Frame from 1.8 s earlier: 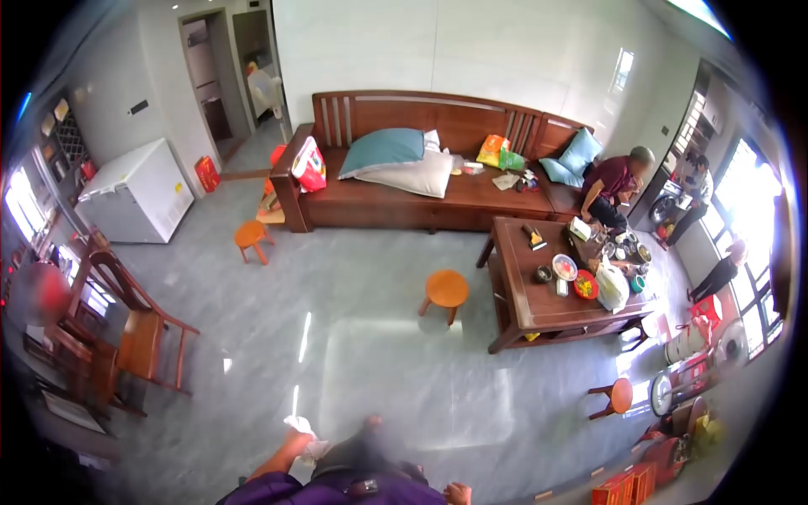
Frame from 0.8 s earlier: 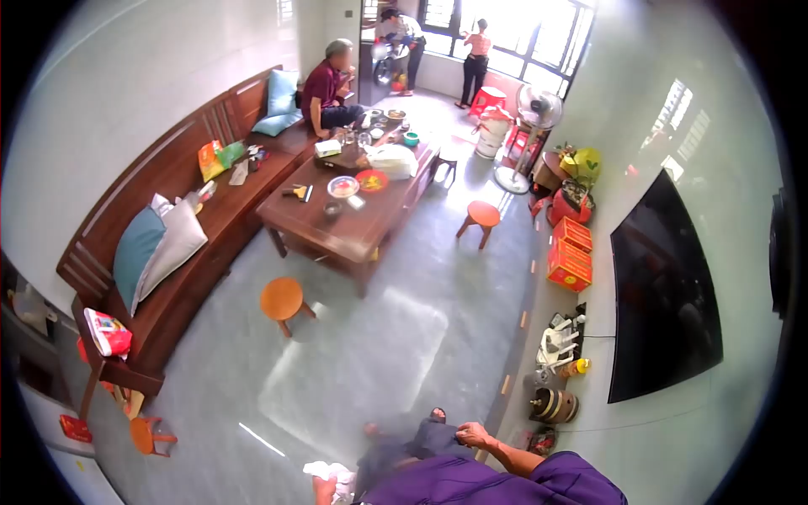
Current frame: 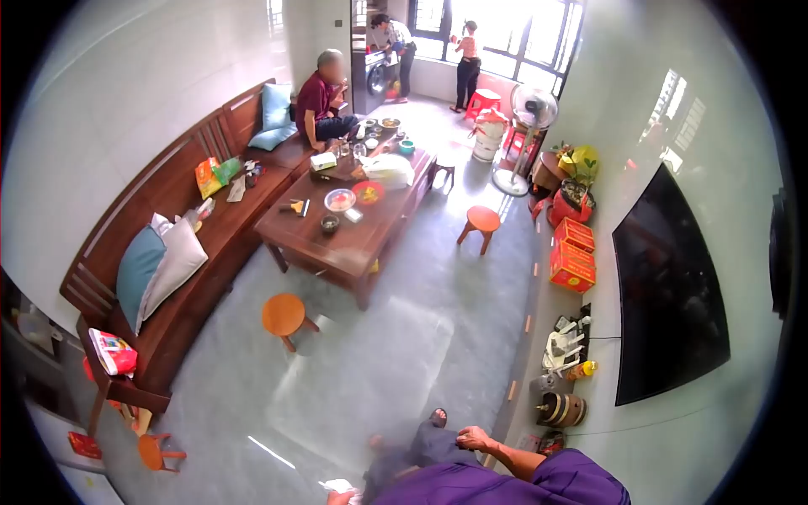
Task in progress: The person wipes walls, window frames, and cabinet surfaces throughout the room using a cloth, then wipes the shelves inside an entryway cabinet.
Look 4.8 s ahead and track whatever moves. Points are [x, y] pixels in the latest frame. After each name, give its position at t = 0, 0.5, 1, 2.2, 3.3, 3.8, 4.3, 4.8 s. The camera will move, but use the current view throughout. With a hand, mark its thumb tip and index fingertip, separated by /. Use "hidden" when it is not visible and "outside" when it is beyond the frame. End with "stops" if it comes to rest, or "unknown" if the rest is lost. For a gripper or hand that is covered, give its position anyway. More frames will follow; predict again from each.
white cloth: [338, 489] [349, 469] [444, 343] [474, 227] [493, 215] [499, 188] [479, 164] [487, 169]
left hand: [353, 488]/[352, 489] [364, 476]/[359, 472] [442, 348]/[437, 343] [458, 223]/[461, 221] [477, 205]/[477, 209] [494, 175]/[490, 180] [465, 157]/[469, 160] [466, 171]/[473, 179]
right hand: [456, 439]/[457, 439] [461, 411]/[462, 407] [470, 348]/[466, 348] [499, 223]/[490, 226] [508, 209]/[501, 212] [508, 192]/[498, 197] [490, 164]/[486, 167] [495, 153]/[487, 159]

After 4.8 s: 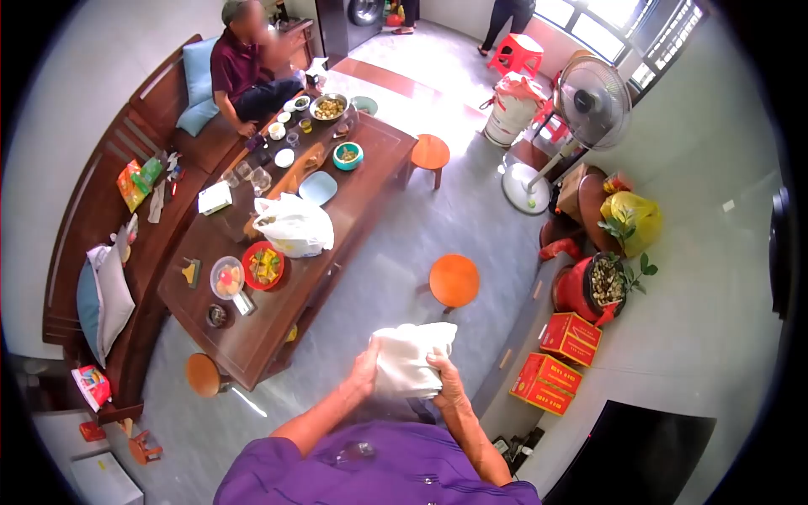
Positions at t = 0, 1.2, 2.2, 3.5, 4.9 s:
white cloth: [412, 357] [496, 338] [512, 323] [516, 224] [535, 110]
left hand: [376, 337]/[392, 341] [477, 312]/[486, 320] [500, 298]/[507, 307] [493, 218]/[493, 216] [509, 108]/[518, 118]
right hand: [429, 355]/[417, 340] [520, 330]/[501, 324] [527, 319]/[515, 310] [537, 217]/[529, 217] [549, 91]/[542, 90]

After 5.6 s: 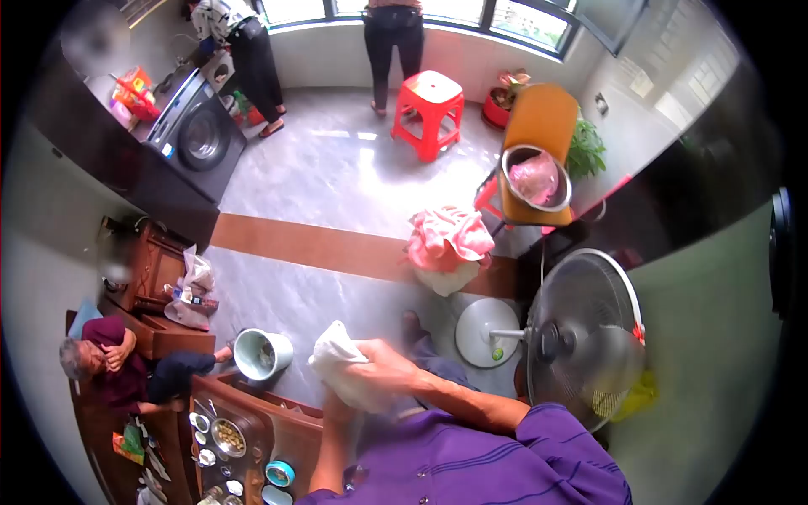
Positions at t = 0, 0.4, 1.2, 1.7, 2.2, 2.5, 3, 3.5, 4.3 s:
white cloth: [343, 366] [334, 283] [303, 186] [314, 151] [372, 110] [396, 113] [411, 77] [398, 107] [414, 122]
left hand: [344, 373]/[350, 351] [308, 307]/[325, 298] [287, 178]/[289, 177] [307, 147]/[308, 147] [360, 110]/[364, 112] [392, 98]/[395, 105] [409, 73]/[411, 78] [398, 104]/[397, 111] [410, 114]/[405, 125]
right hand: [344, 369]/[330, 361] [342, 247]/[337, 255] [325, 180]/[327, 186] [332, 143]/[332, 150] [389, 100]/[387, 106] [410, 118]/[404, 124] [443, 106]/[441, 119] [439, 96]/[442, 114] [447, 87]/[449, 97]

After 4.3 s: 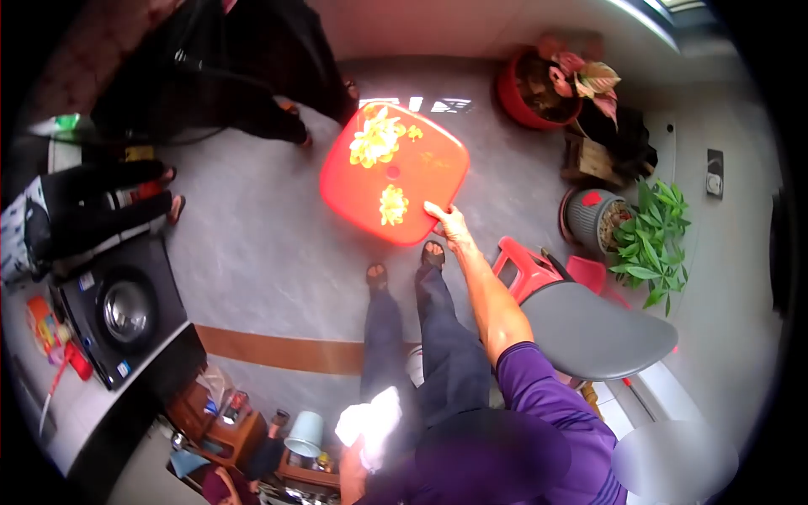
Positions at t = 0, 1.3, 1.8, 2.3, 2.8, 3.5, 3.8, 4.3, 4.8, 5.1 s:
white cloth: [371, 424] [387, 389] [381, 405] [329, 371] [375, 273] [365, 109] [366, 49] outside outside outside
red plastic stool with flower print: [394, 172] [536, 190] [543, 186] stops
left hand: [362, 436]/[360, 424] [382, 405]/[373, 379] [381, 452]/[358, 401] [309, 397]/[302, 354] [347, 261]/[349, 237] [352, 88]/[354, 79] [352, 34]/[360, 27] outside outside outside
right hand: [428, 202]/[433, 197] [587, 209]/[594, 206] [424, 297]/[412, 307] [370, 368]/[358, 331] [425, 270]/[427, 227] [408, 89]/[401, 78] [415, 38]/[407, 23] outside outside outside

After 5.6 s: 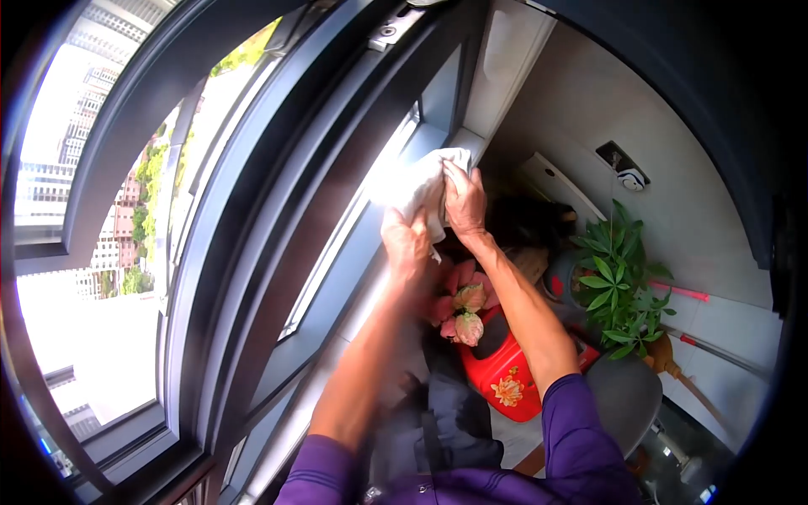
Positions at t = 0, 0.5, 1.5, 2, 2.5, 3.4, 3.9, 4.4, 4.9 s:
white cloth: [420, 187] [339, 323] [412, 231] [349, 402] [409, 482] outside outside outside outside
left hand: [422, 200]/[415, 183] [342, 322]/[330, 308] [397, 232]/[398, 228] [343, 413]/[342, 404] [405, 493]/[406, 487] outside outside outside outside
right hand: [449, 172]/[444, 161] [349, 306]/[346, 291] [411, 186]/[405, 174] [355, 380]/[349, 369] [397, 470]/[393, 462] outside/[380, 497] outside outside outside

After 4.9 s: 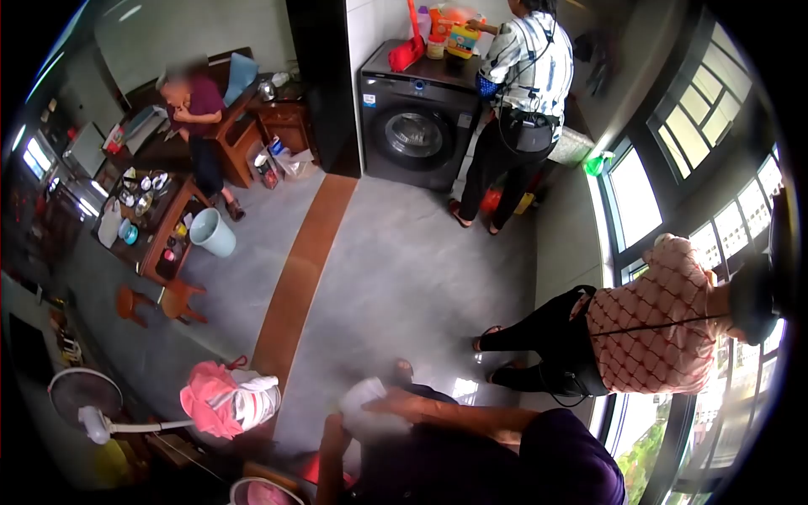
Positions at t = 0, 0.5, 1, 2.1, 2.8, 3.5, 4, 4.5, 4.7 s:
white cloth: [370, 410] [329, 375] [252, 351] [204, 320] [138, 313] [109, 321] [97, 312] [85, 316] [81, 327]
left hand: [355, 417]/[356, 411] [294, 368]/[309, 367] [218, 342]/[232, 343] [192, 322]/[196, 320] [137, 316]/[140, 319] [97, 322]/[103, 329] [85, 310]/[91, 315] [76, 310]/[79, 314] [70, 322]/[75, 324]
right hand: [365, 406]/[365, 407] [336, 364]/[340, 367] [264, 345]/[269, 344] [209, 310]/[208, 312] [132, 299]/[136, 302] [112, 312]/[115, 316] [98, 307]/[103, 303] [87, 316]/[90, 318] [83, 321]/[85, 323]

